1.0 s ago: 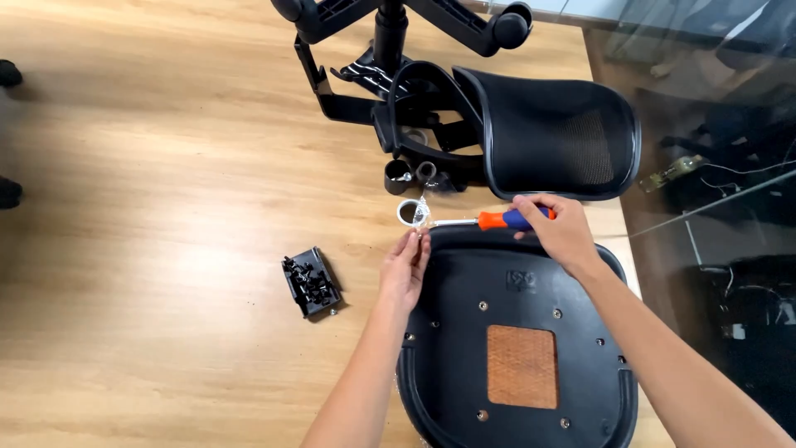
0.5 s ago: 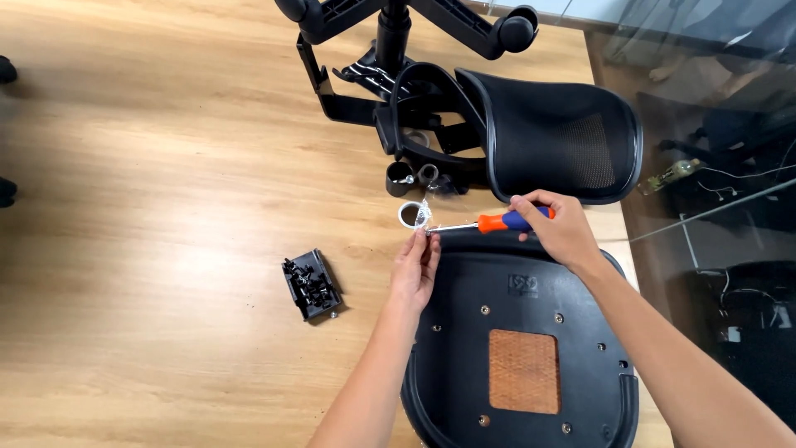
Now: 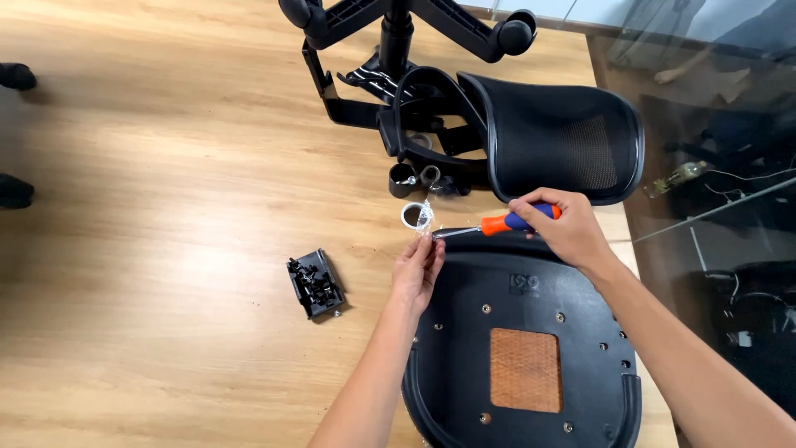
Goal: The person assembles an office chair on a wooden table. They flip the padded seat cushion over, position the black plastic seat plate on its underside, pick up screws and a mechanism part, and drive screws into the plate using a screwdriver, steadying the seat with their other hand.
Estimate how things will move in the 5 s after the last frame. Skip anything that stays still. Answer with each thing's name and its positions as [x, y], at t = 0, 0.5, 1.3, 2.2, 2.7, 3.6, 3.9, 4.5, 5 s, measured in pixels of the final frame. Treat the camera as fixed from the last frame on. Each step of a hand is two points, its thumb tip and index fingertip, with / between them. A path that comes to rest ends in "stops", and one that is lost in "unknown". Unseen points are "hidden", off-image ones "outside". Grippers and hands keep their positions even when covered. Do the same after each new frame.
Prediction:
orange and blue screwdriver: [496, 225] [504, 241] [533, 285] [365, 288] [365, 264] [378, 261] [376, 260] [404, 245] [416, 245]
small metal screw: [430, 236] [448, 270] [472, 287] [448, 287] [434, 287] [436, 281] [435, 280] [432, 265] hidden
left hand: [426, 236]/[431, 236] [443, 263]/[453, 268] [470, 293]/[480, 272] [365, 276]/[370, 279] [365, 257]/[354, 246] [379, 255]/[372, 249] [380, 255]/[371, 250] [415, 245]/[413, 234] [424, 251]/[417, 235]
right hand: [514, 205]/[510, 208] [513, 228]/[519, 208] [520, 243]/[525, 224] [430, 308]/[438, 287] [437, 293]/[436, 286] [437, 286]/[438, 275] [437, 285]/[438, 275] [432, 268]/[428, 258] [432, 271]/[428, 261]

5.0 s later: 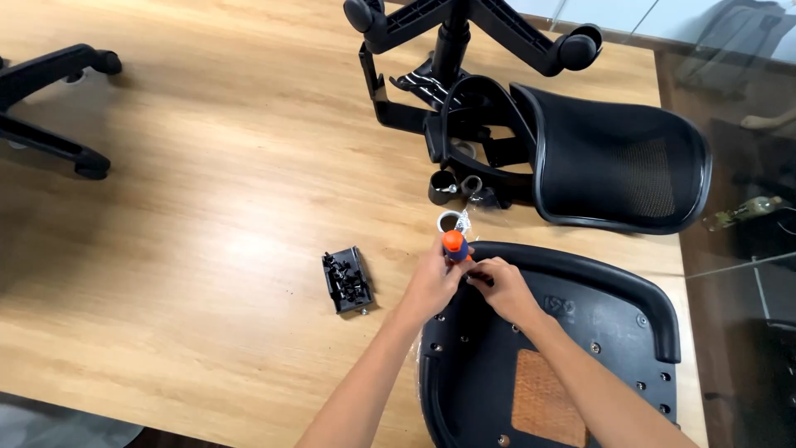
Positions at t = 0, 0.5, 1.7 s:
left hand: [468, 262]/[462, 244] [473, 264]/[465, 244] [467, 246]/[488, 226]
right hand: [472, 282]/[469, 271] [486, 284]/[483, 266] [491, 317]/[533, 280]

